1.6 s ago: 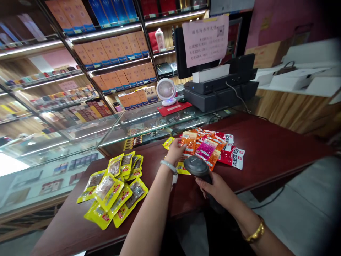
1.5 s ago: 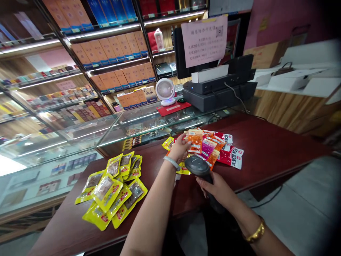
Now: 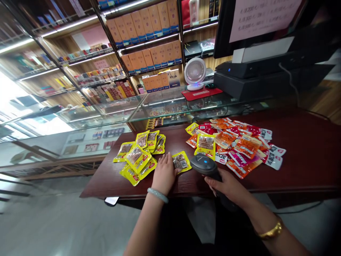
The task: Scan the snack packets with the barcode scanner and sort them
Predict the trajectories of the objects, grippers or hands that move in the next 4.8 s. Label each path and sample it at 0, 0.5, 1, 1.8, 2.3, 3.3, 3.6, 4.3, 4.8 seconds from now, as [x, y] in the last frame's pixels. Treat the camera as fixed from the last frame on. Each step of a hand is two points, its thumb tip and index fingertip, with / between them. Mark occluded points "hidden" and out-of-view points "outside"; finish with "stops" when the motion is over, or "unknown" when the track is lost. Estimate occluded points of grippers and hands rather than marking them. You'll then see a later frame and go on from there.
black barcode scanner: [206, 168] [207, 173] [220, 165] [169, 172] [176, 159] [185, 165] [177, 170] [195, 160] [193, 163]
yellow snack packet: [181, 163] [181, 161] [219, 129] [231, 134] stops
yellow snack packet: [137, 157] [137, 157] [137, 157] [137, 155] [154, 151] [200, 139] stops
yellow snack packet: [148, 167] [148, 167] [148, 167] [148, 167] [146, 165] [144, 160] [149, 161] [179, 141] [212, 139]
left hand: [177, 168]/[172, 153] [179, 167]/[172, 158] [215, 133]/[204, 125] [140, 160]/[130, 161] [150, 159]/[144, 155] [153, 163]/[143, 160] [149, 166]/[140, 167] [179, 146]/[173, 145] [170, 155]/[166, 147]
right hand: [203, 178]/[208, 181] [204, 184]/[206, 185] [216, 174]/[218, 176] [166, 182]/[172, 182] [172, 169]/[179, 172] [181, 175]/[186, 177] [172, 182]/[180, 182] [191, 169]/[196, 173] [189, 172]/[193, 175]

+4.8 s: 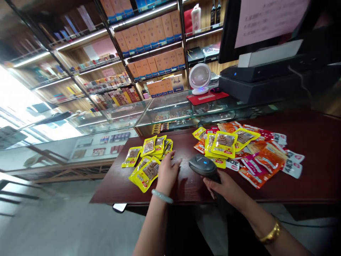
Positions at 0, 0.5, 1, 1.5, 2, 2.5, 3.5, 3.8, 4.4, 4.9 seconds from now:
black barcode scanner: [205, 169] [180, 179] [199, 173] [211, 168] [221, 161] [192, 170] [192, 161] [179, 161] [173, 164] [176, 164]
yellow snack packet: [148, 173] [153, 173] [174, 165] [184, 160] [222, 143] [218, 147] stops
yellow snack packet: [140, 167] [140, 167] [140, 167] [140, 167] [140, 167] [144, 169] [183, 153] stops
yellow snack packet: [149, 146] [149, 146] [149, 146] [149, 146] [149, 146] [149, 146] [149, 146] [149, 146] [138, 156] [159, 147]
left hand: [179, 160]/[175, 152] [151, 177]/[142, 173] [170, 167]/[163, 166] [180, 162]/[172, 160] [211, 155]/[207, 142] [148, 170]/[139, 166] [177, 154]/[177, 146] [145, 148]/[140, 152] [133, 156]/[134, 156] [153, 151]/[153, 153]
right hand: [201, 179]/[205, 182] [178, 189]/[181, 189] [196, 184]/[201, 187] [209, 177]/[211, 180] [219, 168]/[220, 174] [190, 179]/[194, 181] [189, 168]/[193, 174] [176, 169]/[183, 173] [170, 173]/[177, 174] [173, 173]/[178, 174]

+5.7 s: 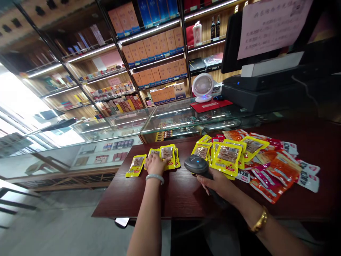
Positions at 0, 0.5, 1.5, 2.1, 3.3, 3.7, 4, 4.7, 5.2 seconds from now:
black barcode scanner: [198, 168] [204, 163] [203, 165] [206, 164] [203, 166] [194, 170] [191, 168] [214, 164] [201, 170]
yellow snack packet: [167, 155] [180, 157] [178, 159] [209, 150] hidden hidden hidden hidden hidden
yellow snack packet: [153, 154] [153, 154] [153, 154] [153, 154] [153, 154] [153, 154] [161, 161] [212, 144] [221, 147]
left hand: [166, 157]/[157, 158] [176, 160]/[171, 159] [172, 159]/[169, 159] [183, 152]/[180, 149] [186, 151]/[182, 145] [152, 162]/[146, 162] [159, 164]/[154, 164] [206, 145]/[201, 144] [158, 158]/[152, 156]
right hand: [197, 177]/[201, 180] [200, 170]/[207, 178] [200, 173]/[205, 177] [202, 172]/[207, 178] [200, 174]/[205, 179] [191, 178]/[196, 181] [188, 177]/[194, 181] [210, 174]/[216, 183] [198, 178]/[203, 182]

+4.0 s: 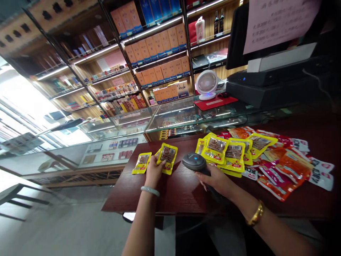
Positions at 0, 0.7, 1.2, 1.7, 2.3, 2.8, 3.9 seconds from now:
black barcode scanner: [197, 165] [220, 161] [207, 167] [199, 166] [227, 159] [189, 166] [228, 155]
yellow snack packet: [167, 157] [218, 140] [228, 143] [228, 143] hidden hidden hidden
yellow snack packet: [158, 154] [158, 154] [163, 154] [175, 158] [219, 140] [223, 143] [223, 143]
yellow snack packet: [142, 163] [142, 163] [142, 163] [142, 163] [142, 163] [139, 164] [211, 132]
left hand: [165, 161]/[160, 161] [212, 142]/[206, 141] [163, 155]/[157, 154] [174, 161]/[169, 158] [226, 146]/[223, 138] [161, 155]/[158, 153] [210, 142]/[201, 140]
right hand: [195, 174]/[200, 177] [217, 170]/[223, 179] [204, 175]/[209, 179] [196, 175]/[202, 178] [223, 166]/[228, 176] [186, 174]/[193, 178] [223, 163]/[225, 168]

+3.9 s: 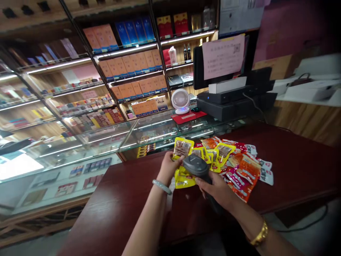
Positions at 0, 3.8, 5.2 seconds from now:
black barcode scanner: [198, 169] hidden [242, 189]
yellow snack packet: [183, 149] [198, 153] [204, 154]
left hand: [183, 157]/[177, 156] [154, 154]/[152, 148] [200, 165]/[194, 163]

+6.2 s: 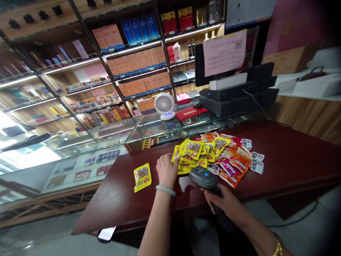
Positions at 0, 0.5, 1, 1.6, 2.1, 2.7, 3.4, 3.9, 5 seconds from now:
black barcode scanner: [206, 181] [216, 179] [192, 177] [208, 181] [206, 178] [199, 180] [211, 178] [196, 179] [220, 177]
yellow snack packet: hidden hidden hidden [185, 151] [177, 165] [145, 170] [154, 169] hidden hidden
yellow snack packet: [192, 149] [191, 150] [162, 174] [142, 170] stops
yellow snack packet: hidden hidden hidden hidden [186, 152] [186, 152] [185, 152] [158, 170] [151, 170]
left hand: [174, 158]/[168, 157] [186, 159]/[182, 157] [162, 181]/[157, 181] [179, 156]/[173, 156] [172, 171]/[168, 173] [142, 177]/[135, 177] [178, 159]/[176, 159] [146, 176]/[142, 177] [196, 145]/[185, 144]
right hand: [204, 189]/[205, 193] [215, 188]/[216, 192] [189, 187]/[194, 193] [206, 191]/[208, 196] [203, 188]/[206, 192] [197, 190]/[199, 193] [210, 187]/[210, 191] [193, 189]/[196, 191] [219, 185]/[217, 186]

